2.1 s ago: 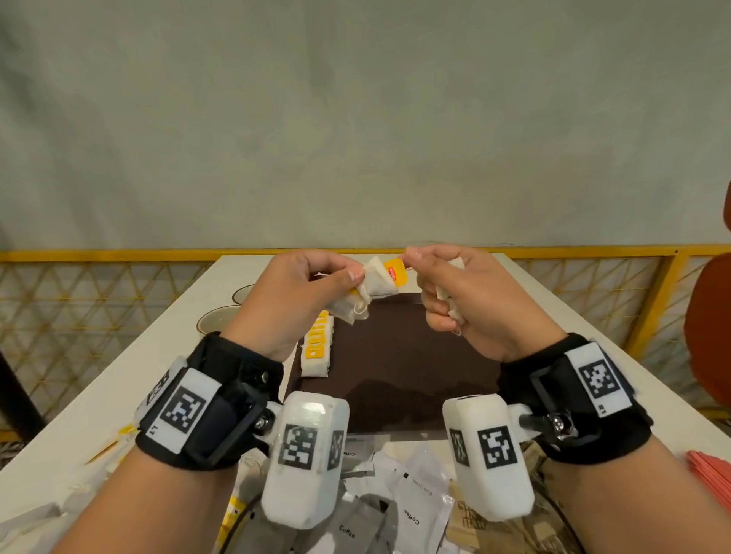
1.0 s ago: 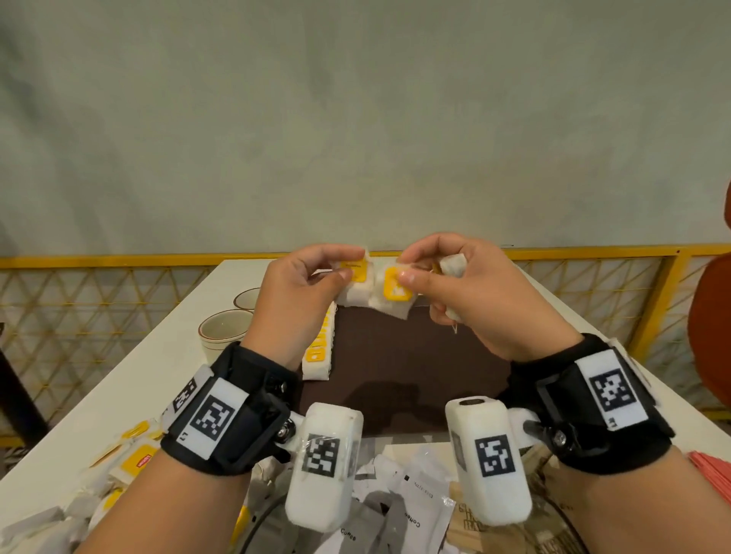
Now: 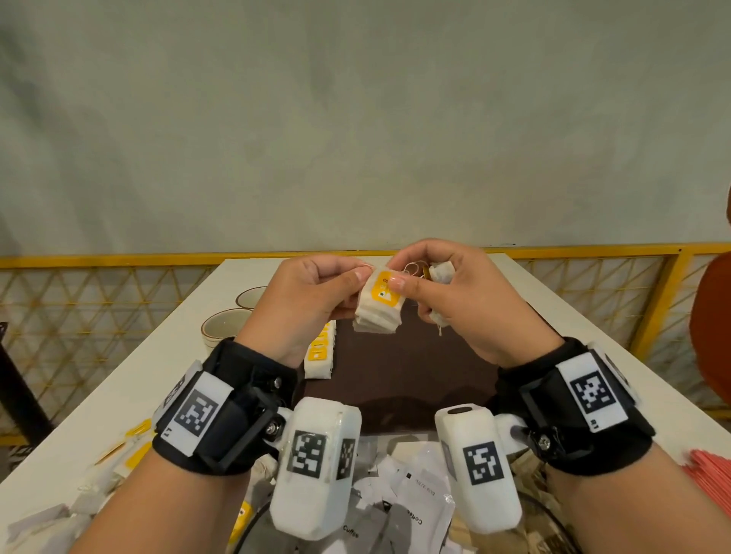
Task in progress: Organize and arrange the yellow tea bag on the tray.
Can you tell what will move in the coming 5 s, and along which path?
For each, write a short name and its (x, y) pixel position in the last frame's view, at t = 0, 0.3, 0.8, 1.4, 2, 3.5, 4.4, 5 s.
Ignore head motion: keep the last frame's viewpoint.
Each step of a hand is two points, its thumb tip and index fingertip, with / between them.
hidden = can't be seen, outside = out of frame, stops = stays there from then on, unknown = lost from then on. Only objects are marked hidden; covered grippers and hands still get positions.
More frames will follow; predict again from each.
small stack of yellow-tagged tea bags: (378, 303) (376, 301) (396, 336) (365, 319) (355, 299) (358, 286) (329, 319) (311, 374)
yellow-tagged tea bag: (441, 280) (443, 282) (436, 292) (392, 284) (384, 263) (379, 304) (372, 340) (285, 411)
left hand: (365, 271)/(380, 273) (376, 266)/(386, 261) (409, 304)/(425, 313) (377, 285)/(382, 295) (359, 269)/(373, 272) (359, 270)/(370, 261) (335, 313)/(345, 292) (317, 359)/(318, 352)
right hand: (390, 278)/(388, 272) (391, 284)/(390, 275) (436, 269)/(411, 246) (405, 302)/(382, 253) (399, 263)/(394, 244) (407, 278)/(402, 273) (385, 299)/(378, 288) (323, 382)/(321, 372)

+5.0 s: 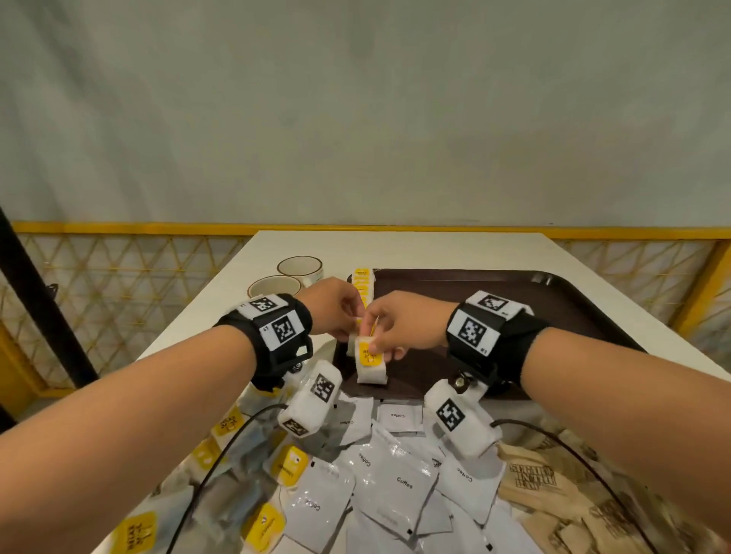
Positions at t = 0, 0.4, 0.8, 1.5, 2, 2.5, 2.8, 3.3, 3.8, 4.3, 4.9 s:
small stack of yellow-tagged tea bags: (355, 340) (361, 334) (359, 330) (364, 356) (364, 354) (366, 354) (366, 355) (362, 358) (357, 346) hidden hidden
yellow-tagged tea bag: (370, 360) (371, 368) (371, 368) (371, 368) (371, 368) (371, 368) (371, 368) (371, 368) (366, 380) (364, 382) (367, 374)
left hand: (360, 326)/(362, 319) (347, 325)/(359, 324) (347, 318)/(357, 316) (348, 340)/(347, 330) (355, 337)/(355, 334) (350, 333)/(356, 334) (353, 333)/(359, 330) (358, 368)/(358, 353) (354, 348)/(352, 340) (351, 402)/(367, 370) (363, 369)/(356, 368)
right hand: (369, 347)/(365, 338) (388, 329)/(387, 323) (374, 345)/(377, 338) (372, 354)/(373, 344) (371, 349)/(373, 332) (373, 349)/(372, 332) (379, 355)/(377, 345) (371, 367)/(365, 353) (372, 414)/(358, 377) (385, 374)/(371, 371) (393, 364)/(371, 368)

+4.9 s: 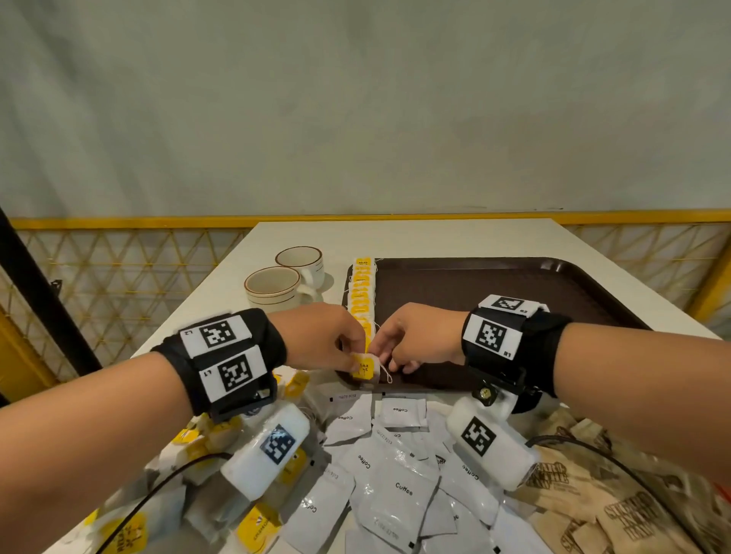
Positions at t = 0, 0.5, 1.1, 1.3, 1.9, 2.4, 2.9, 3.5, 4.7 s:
left hand: (363, 361)/(356, 361) (352, 341)/(346, 335) (353, 350)/(350, 336) (362, 340)/(354, 340) (352, 343)/(342, 340) (348, 336)/(343, 339) (346, 335)/(344, 337) (346, 332)/(336, 344) (348, 313)/(347, 317)
right hand: (394, 356)/(371, 360) (386, 370)/(370, 371) (381, 374)/(362, 371) (381, 366)/(365, 365) (382, 359)/(352, 373) (382, 356)/(350, 371) (390, 353)/(350, 371) (392, 343)/(370, 344) (393, 338)/(368, 337)

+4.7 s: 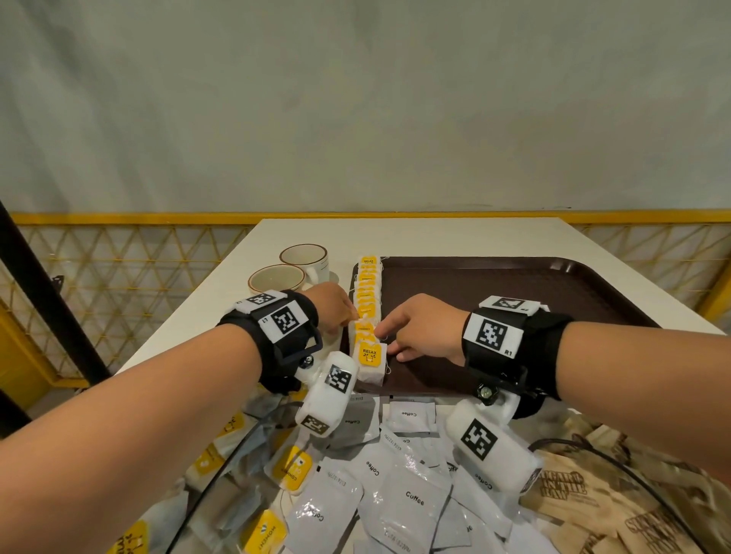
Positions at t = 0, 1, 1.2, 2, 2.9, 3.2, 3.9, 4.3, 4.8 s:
left hand: (355, 313)/(353, 317) (351, 305)/(353, 314) (353, 305)/(352, 311) (359, 313)/(357, 304) (359, 320)/(353, 315) (360, 320)/(356, 309) (357, 315)/(353, 314) (355, 307)/(362, 283) (353, 333)/(354, 330)
right hand: (401, 340)/(375, 338) (403, 338)/(377, 333) (402, 339)/(373, 332) (385, 335)/(374, 329) (398, 343)/(381, 328) (390, 339)/(375, 330) (401, 330)/(381, 324) (381, 322)/(378, 317) (382, 361)/(389, 345)

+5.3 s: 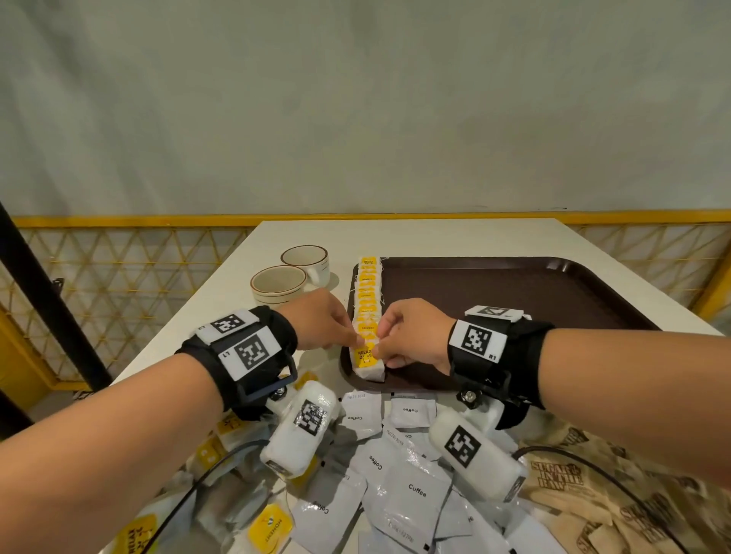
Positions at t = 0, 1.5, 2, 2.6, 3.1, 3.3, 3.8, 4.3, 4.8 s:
bunch of yellow-tagged tea bags: hidden (297, 438) (318, 364) (467, 325) (485, 377) (476, 385) (467, 371) (467, 367) (470, 388)
yellow-tagged tea bag: hidden (266, 402) (287, 324) (415, 306) (423, 343) (426, 359) (423, 344) (422, 342) (419, 353)
left hand: (366, 335)/(352, 339) (269, 411)/(280, 395) (291, 322)/(291, 314) (448, 299)/(458, 287) (461, 347)/(476, 346) (467, 382)/(468, 353) (442, 354)/(450, 336) (441, 366)/(443, 327) (443, 381)/(446, 346)
right hand: (372, 355)/(380, 339) (300, 436)/(290, 389) (318, 352)/(318, 332) (468, 311)/(451, 302) (473, 378)/(467, 363) (466, 374)/(464, 373) (463, 379)/(451, 361) (467, 366)/(451, 353) (481, 379)/(474, 377)

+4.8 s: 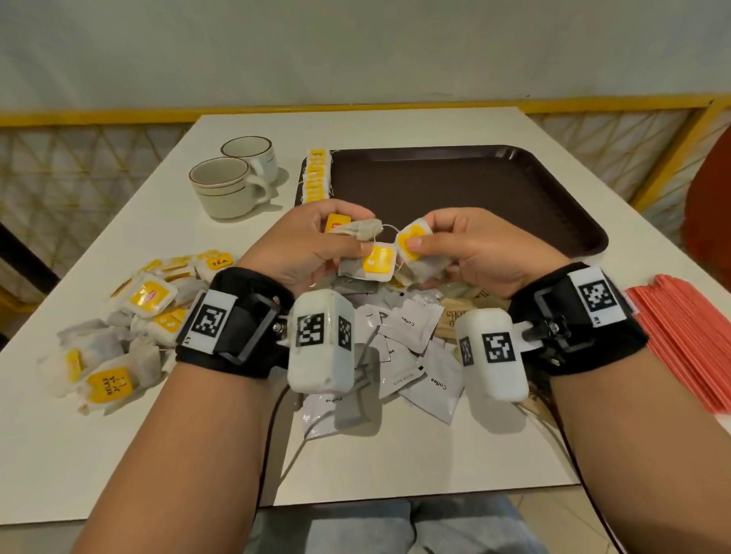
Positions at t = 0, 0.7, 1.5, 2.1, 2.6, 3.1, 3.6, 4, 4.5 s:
bunch of yellow-tagged tea bags: (397, 254) (385, 243) (416, 225) (407, 231) (403, 242) (404, 228) (394, 229) (395, 232) (394, 237)
left hand: (373, 250)/(377, 218) (373, 218)/(374, 209) (346, 235)/(352, 220) (348, 212)/(353, 196) (382, 230)/(396, 234) (377, 225)/(382, 227) (366, 217)/(373, 220) (372, 214)/(386, 213) (374, 223)/(368, 202)
right hand: (406, 245)/(402, 244) (393, 236)/(389, 236) (421, 202)/(419, 183) (411, 214)/(407, 199) (409, 215)/(405, 202) (424, 206)/(421, 198) (417, 216)/(415, 221) (403, 223)/(409, 219) (398, 226)/(399, 212)

